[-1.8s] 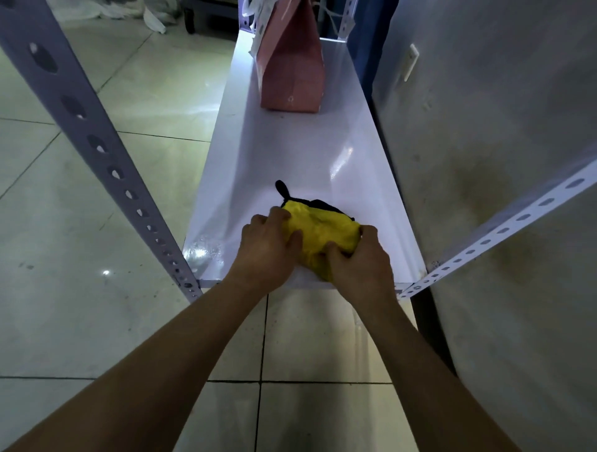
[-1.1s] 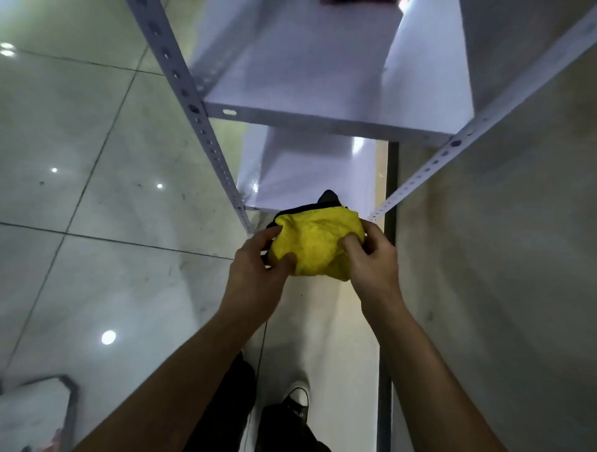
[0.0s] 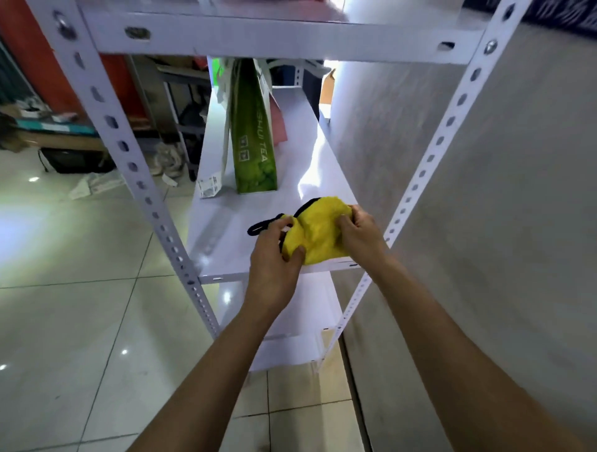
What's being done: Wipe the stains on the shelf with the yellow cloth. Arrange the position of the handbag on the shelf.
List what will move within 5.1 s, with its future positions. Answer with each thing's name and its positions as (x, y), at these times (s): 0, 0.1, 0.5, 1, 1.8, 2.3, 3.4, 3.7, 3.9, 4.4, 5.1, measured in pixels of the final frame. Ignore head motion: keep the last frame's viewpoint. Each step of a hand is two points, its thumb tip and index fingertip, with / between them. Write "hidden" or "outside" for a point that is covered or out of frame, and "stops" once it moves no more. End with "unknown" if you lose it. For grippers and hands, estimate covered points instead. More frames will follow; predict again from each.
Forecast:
yellow cloth with black trim: (316, 230) (320, 236) (337, 245) (341, 236) (352, 216) stops
left hand: (301, 249)/(293, 222) (305, 246)/(302, 225) (307, 251)/(311, 238) (307, 264)/(314, 240) (155, 363)/(158, 343) outside outside outside (0, 109)/(10, 105) (85, 87)/(92, 85) (177, 74)/(189, 71)
right hand: (342, 217)/(335, 217) (345, 220)/(344, 210) (337, 244)/(341, 228) (337, 257)/(339, 247) (194, 339)/(182, 325) outside outside (3, 127)/(4, 119) (33, 116)/(38, 110) (112, 97)/(118, 93) (183, 93)/(193, 90)

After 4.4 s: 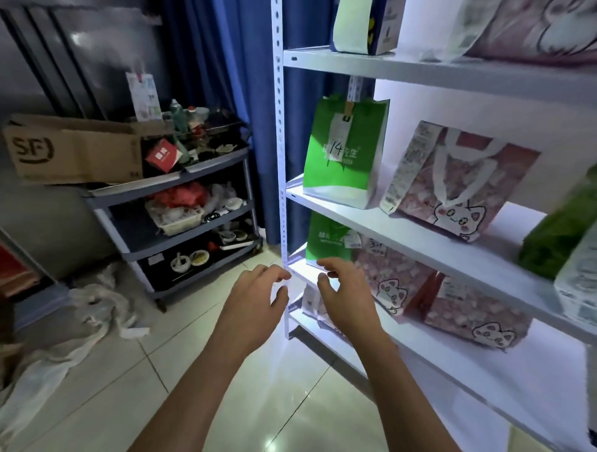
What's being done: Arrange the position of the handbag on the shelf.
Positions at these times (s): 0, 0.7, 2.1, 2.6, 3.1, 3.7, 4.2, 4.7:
pink patterned cat bag with long receipt: (462, 184) (462, 184) (408, 187) (410, 93) (464, 0) outside outside outside
blue paper bag with receipt: (368, 25) (368, 25) (368, 25) (368, 25) outside outside outside (264, 84)
left hand: (282, 285)/(291, 275) (361, 195)/(374, 183) (341, 141)/(349, 139) (313, 31)/(325, 25) outside outside outside (210, 66)/(216, 62)
right hand: (322, 274)/(318, 262) (414, 214)/(419, 205) (445, 180)/(442, 180) (444, 43)/(448, 47) outside outside outside outside

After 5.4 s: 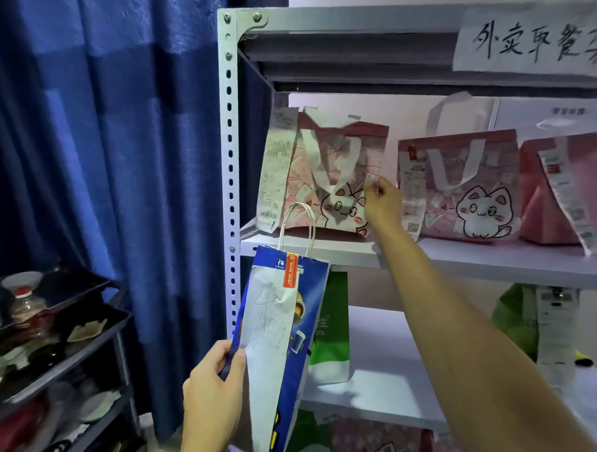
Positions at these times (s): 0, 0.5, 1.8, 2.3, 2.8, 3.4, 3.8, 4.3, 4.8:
blue paper bag with receipt: (278, 349) (283, 350) (270, 369) (318, 366) (325, 330) (313, 314) (314, 314) (332, 317) (335, 319)
green pizza bag marked 14: (331, 328) (331, 328) (330, 325) (405, 342) (432, 344) (420, 340) (410, 332) (408, 333) (416, 333)
left hand: (241, 349)/(247, 351) (249, 352)/(254, 356) (234, 385)/(241, 386) (293, 378)/(298, 375) (299, 338)/(305, 333) (293, 333)/(296, 326) (295, 329)/(293, 322) (318, 322)/(315, 311) (321, 343)/(317, 335)
right hand: (368, 184)/(362, 188) (374, 185)/(370, 184) (365, 333)/(360, 327) (447, 350)/(442, 344) (473, 355)/(471, 349) (452, 376)/(456, 362) (441, 369)/(444, 361) (455, 347)/(464, 336) (459, 346)/(462, 334)

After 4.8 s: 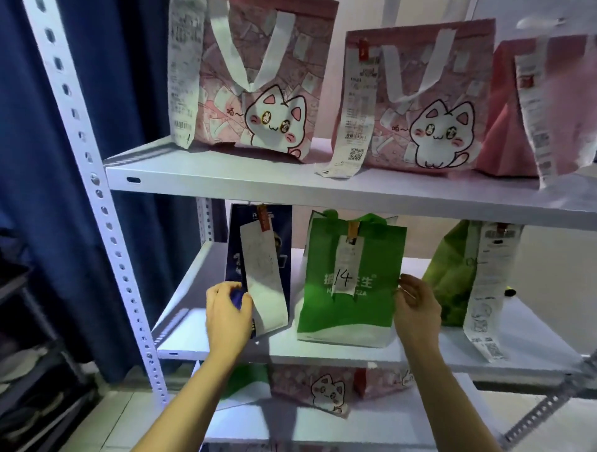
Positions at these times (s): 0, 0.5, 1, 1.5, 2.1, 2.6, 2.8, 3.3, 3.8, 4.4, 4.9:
blue paper bag with receipt: (260, 268) (237, 270) (233, 264) (296, 244) stops
pink patterned cat bag with red sticker: (415, 98) (415, 98) (415, 98) (415, 98) (415, 98) (415, 98) (416, 102) (429, 103) (473, 103) (565, 103) (593, 107)
plain pink bag marked 2: (541, 107) (541, 107) (541, 107) (541, 107) (541, 107) (541, 107) outside outside outside outside outside
left hand: (245, 295)/(241, 286) (208, 290)/(214, 291) (206, 287)/(203, 278) (274, 302)/(278, 294) (447, 213)/(454, 206) (411, 124)/(384, 94) (405, 127)/(356, 98) (393, 122)/(342, 106) (389, 103)/(383, 94) (464, 114)/(458, 105) (512, 126)/(499, 116)
right hand: (395, 290)/(401, 277) (384, 323)/(379, 315) (386, 321)/(379, 311) (418, 317)/(411, 302) (565, 227)/(557, 207) outside outside (591, 124)/outside outside outside outside

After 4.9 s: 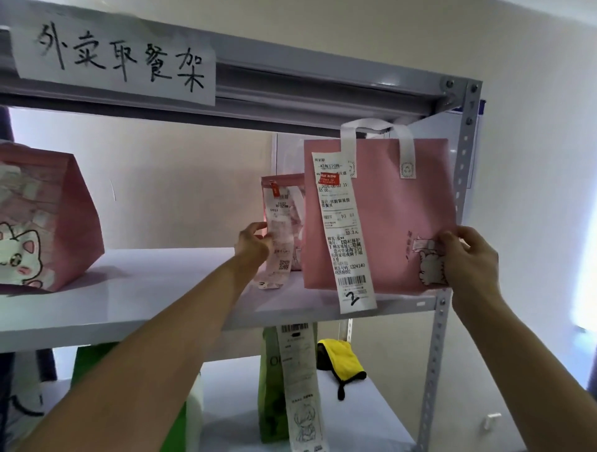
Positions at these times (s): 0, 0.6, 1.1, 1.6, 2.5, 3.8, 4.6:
pink patterned cat bag with red sticker: (284, 224) (277, 227) (277, 227) (306, 223) (355, 220) (335, 229) (331, 229)
plain pink bag marked 2: (381, 216) (230, 222) (183, 220) (186, 220) (186, 217) stops
left hand: (269, 233)/(264, 225) (121, 252)/(143, 255) (113, 252)/(111, 239) (122, 234)/(96, 221) (227, 261)/(229, 227) (247, 269)/(253, 251) (166, 262)/(177, 229)
right hand: (444, 232)/(436, 229) (293, 238)/(284, 235) (243, 232)/(241, 224) (347, 223)/(366, 220) (400, 226)/(399, 224) (386, 229)/(383, 231) (383, 230)/(383, 231)

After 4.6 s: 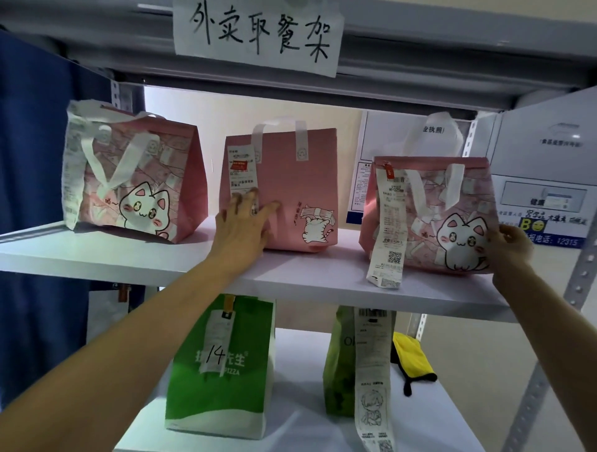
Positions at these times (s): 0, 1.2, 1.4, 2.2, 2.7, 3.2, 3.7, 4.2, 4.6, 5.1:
pink patterned cat bag with red sticker: (431, 216) (434, 272) (434, 272) (434, 272) hidden hidden hidden hidden hidden hidden
plain pink bag marked 2: (280, 189) (282, 237) (282, 237) (282, 237) hidden hidden hidden hidden hidden hidden
narrow green tea bag with receipt: (359, 365) (359, 365) (359, 365) (384, 392) outside outside outside outside outside outside
left hand: (263, 230)/(275, 200) (342, 385)/(346, 355) (342, 387)/(336, 356) (347, 423)/(346, 412) outside outside outside outside outside outside
right hand: (492, 225)/(489, 226) (439, 380)/(430, 365) (409, 379)/(402, 363) (401, 416)/(399, 416) outside outside outside outside outside outside

